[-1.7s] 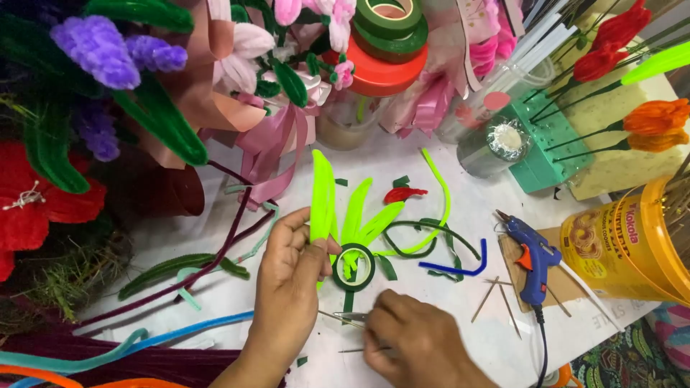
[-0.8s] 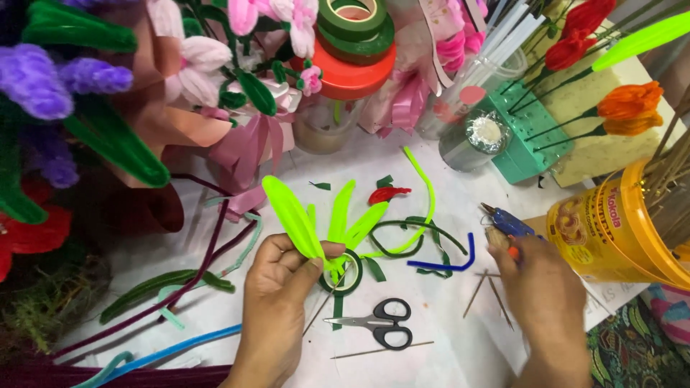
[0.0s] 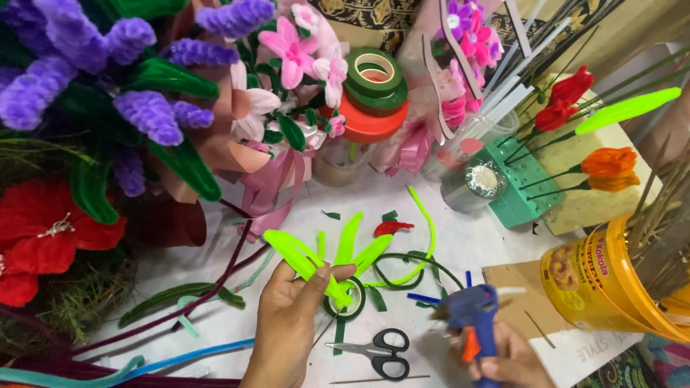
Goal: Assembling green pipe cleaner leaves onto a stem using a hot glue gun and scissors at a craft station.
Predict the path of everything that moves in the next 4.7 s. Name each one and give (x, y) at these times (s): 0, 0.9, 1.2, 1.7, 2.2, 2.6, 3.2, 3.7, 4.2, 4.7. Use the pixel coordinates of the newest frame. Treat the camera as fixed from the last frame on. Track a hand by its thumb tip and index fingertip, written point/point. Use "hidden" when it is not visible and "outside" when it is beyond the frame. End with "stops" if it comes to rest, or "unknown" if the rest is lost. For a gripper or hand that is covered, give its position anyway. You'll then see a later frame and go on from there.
neon green pipe cleaner leaf: (299, 258) (301, 261) (305, 263) (302, 262) (302, 262) (306, 263) (301, 262) (291, 258) (282, 256) (281, 256)
blue hot glue gun: (474, 313) (418, 331) (418, 332) (416, 334) (418, 338) (419, 339) (418, 334) (532, 278) (525, 285) (525, 285)
thin wooden stick: (322, 333) (322, 333) (322, 333) (322, 333) (322, 333) (322, 333) (322, 333) (322, 333) (322, 333) (336, 322)
left hand: (326, 265)/(327, 253) (330, 267)/(332, 257) (331, 269)/(331, 259) (330, 269)/(331, 258) (329, 269)/(329, 260) (333, 271)/(334, 260) (329, 266)/(327, 252) (321, 264)/(319, 255) (314, 259)/(309, 263) (310, 259)/(305, 258)
right hand: (478, 366)/(475, 361) (410, 354)/(411, 323) (409, 354)/(416, 320) (407, 357)/(414, 322) (410, 361)/(416, 326) (412, 367)/(419, 326) (412, 356)/(416, 323) (534, 282)/(519, 276) (475, 319)/(457, 303) (351, 357)/(339, 341)

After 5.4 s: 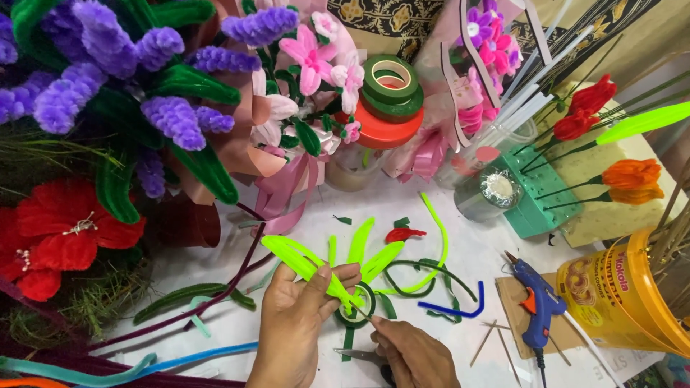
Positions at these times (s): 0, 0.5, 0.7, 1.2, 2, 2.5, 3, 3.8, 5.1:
neon green pipe cleaner leaf: (302, 262) (307, 266) (311, 266) (323, 269) (332, 267) (356, 260) (368, 258) (410, 264) (357, 232)
thin wooden stick: (365, 316) (367, 311) (369, 312) (378, 325) (386, 314) hidden hidden hidden hidden
left hand: (327, 264)/(326, 261) (332, 269)/(331, 265) (362, 287)/(335, 251) (366, 307)/(340, 281) (374, 317)/(351, 279) (379, 320)/(370, 312) (377, 324)/(369, 315) (377, 328)/(371, 335) (348, 296)/(360, 284)
right hand: (384, 338)/(373, 318) (379, 339)/(375, 317) (379, 339)/(376, 314) (380, 334)/(386, 302) (372, 321)/(373, 327) (381, 323)/(374, 319) (421, 315)/(399, 288) (384, 303)/(382, 278) (528, 318)/(542, 326)

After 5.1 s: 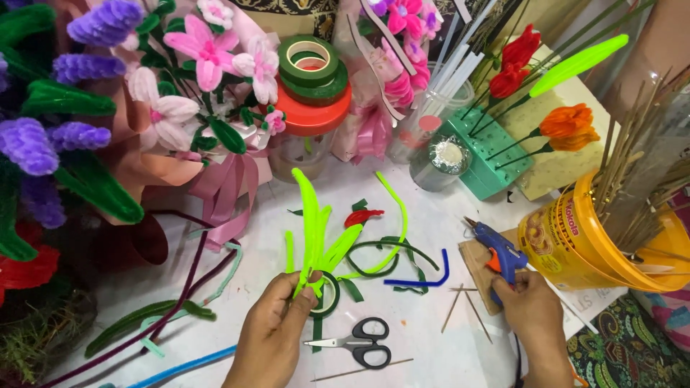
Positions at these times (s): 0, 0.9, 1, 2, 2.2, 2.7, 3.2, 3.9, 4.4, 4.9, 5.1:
neon green pipe cleaner leaf: (309, 224) (318, 225) (320, 226) (329, 224) (328, 221) (330, 221) (331, 222) (336, 224) (310, 212) (313, 215) (319, 218)
blue hot glue gun: (505, 255) (425, 276) (417, 283) (404, 295) (402, 297) (405, 296) (402, 303) (408, 299) (509, 253) (501, 262) (501, 262)
left hand: (308, 290)/(321, 275) (306, 297)/(314, 288) (307, 296)/(310, 288) (314, 291)/(319, 288) (314, 291)/(318, 287) (313, 291)/(319, 288) (313, 293)/(319, 288) (316, 296)/(324, 292) (299, 290)/(303, 280) (320, 298)/(310, 282) (325, 301)/(311, 283)
right hand: (495, 278)/(511, 282) (426, 310)/(407, 293) (405, 315)/(395, 299) (395, 315)/(397, 304) (393, 321)/(391, 310) (397, 317)/(410, 297) (394, 324)/(403, 309) (400, 319)/(413, 298) (508, 262)/(508, 270) (457, 292)/(455, 277) (350, 305)/(369, 288)

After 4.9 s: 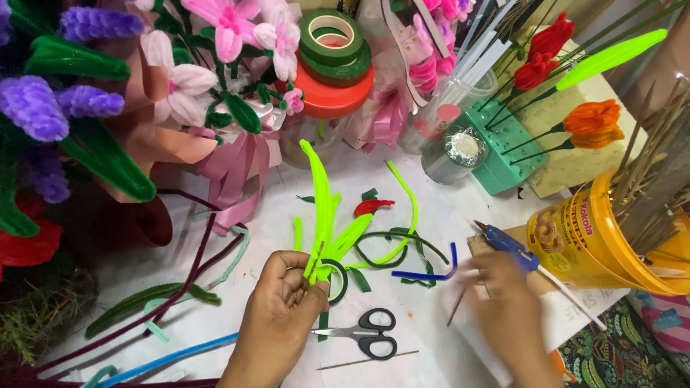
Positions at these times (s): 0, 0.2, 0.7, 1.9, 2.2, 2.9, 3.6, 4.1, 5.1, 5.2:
neon green pipe cleaner leaf: (322, 199) (328, 203) (318, 196) (303, 200) (277, 195) (74, 217) (52, 352) (163, 276) (274, 199) (274, 200)
green floral tape roll: (327, 281) (327, 281) (327, 281) (351, 278) (351, 280) (380, 273) (427, 199) (421, 202) (432, 223) (432, 223)
thin wooden stick: hidden hidden hidden hidden hidden (279, 333) (239, 356) (263, 348) (298, 336) (298, 336)
left hand: (326, 285)/(316, 268) (331, 288)/(317, 269) (337, 292)/(320, 268) (340, 292)/(317, 266) (322, 285)/(300, 267) (281, 301)/(250, 293) (208, 342)/(152, 305) (190, 344)/(211, 309) (313, 291)/(309, 264) (308, 291)/(310, 262)
right hand: (464, 284)/(462, 269) (354, 293)/(374, 277) (355, 286)/(354, 282) (336, 290)/(317, 249) (335, 309)/(310, 245) (376, 292)/(347, 264) (450, 184)/(426, 171) (421, 198)/(420, 185) (334, 292)/(333, 285) (339, 290)/(342, 288)

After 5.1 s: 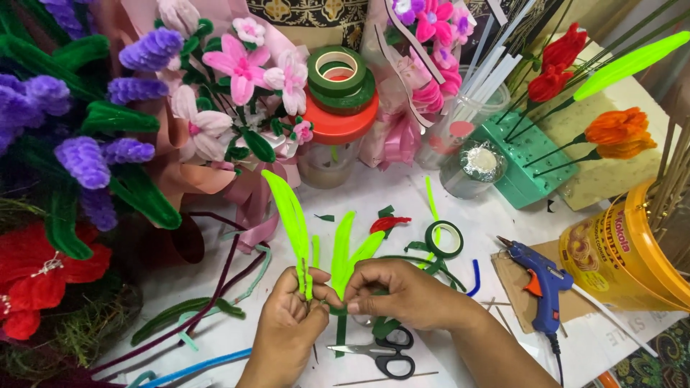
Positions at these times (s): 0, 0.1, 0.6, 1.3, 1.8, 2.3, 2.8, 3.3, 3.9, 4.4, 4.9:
neon green pipe cleaner leaf: (292, 219) (293, 220) (337, 226) (338, 229) (342, 232) (344, 233) (360, 242) (360, 239) (363, 234) (392, 253) (361, 256)
thin wooden stick: (315, 350) (315, 351) hidden hidden hidden hidden hidden (338, 362) (326, 336) (326, 342) (326, 347)
left hand: (329, 307)/(326, 280) (325, 306)/(327, 279) (327, 290)/(334, 290) (324, 283)/(335, 296) (324, 284)/(337, 302) (321, 282)/(330, 303) (334, 290)/(352, 280) (324, 284)/(341, 295) (350, 312)/(336, 290) (339, 303)/(340, 292) (353, 310)/(344, 289)
right hand: (348, 308)/(347, 301) (353, 306)/(356, 304) (367, 289)/(369, 284) (342, 289)/(351, 285) (336, 292)/(346, 292) (342, 286)/(348, 284) (345, 296)/(328, 283) (350, 291)/(342, 285) (351, 283)/(341, 273) (346, 289)/(352, 280) (347, 289)/(344, 278)

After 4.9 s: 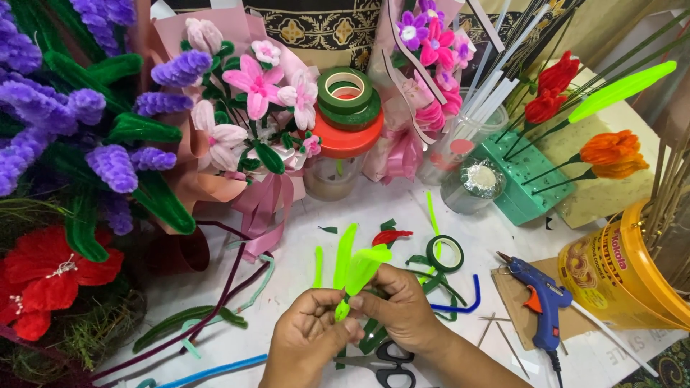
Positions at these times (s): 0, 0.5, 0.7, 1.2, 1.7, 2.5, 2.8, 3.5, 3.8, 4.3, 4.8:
neon green pipe cleaner leaf: (364, 268) (336, 252) (338, 255) (334, 268) (328, 266) (309, 295) (294, 295) (294, 281) (314, 257) (339, 274) (286, 287)
thin wooden stick: (328, 359) (329, 364) (339, 371) hidden hidden hidden hidden (361, 346) (361, 356) (360, 374) (353, 340)
left hand: (355, 323)/(346, 301) (353, 322)/(348, 327) (357, 333)/(353, 330) (350, 320)/(327, 320) (342, 315)/(341, 312) (338, 313)/(339, 299) (340, 314)/(341, 307) (344, 319)/(346, 300) (348, 333)/(338, 298) (339, 322)/(330, 326) (339, 307)/(333, 313)
right hand: (350, 300)/(348, 290) (354, 304)/(358, 296) (356, 315)/(355, 318) (336, 321)/(347, 329) (342, 328)/(349, 330) (343, 316)/(339, 315) (345, 317)/(344, 319) (346, 327)/(345, 320) (343, 316)/(350, 313) (342, 331)/(343, 331) (341, 313)/(341, 313)

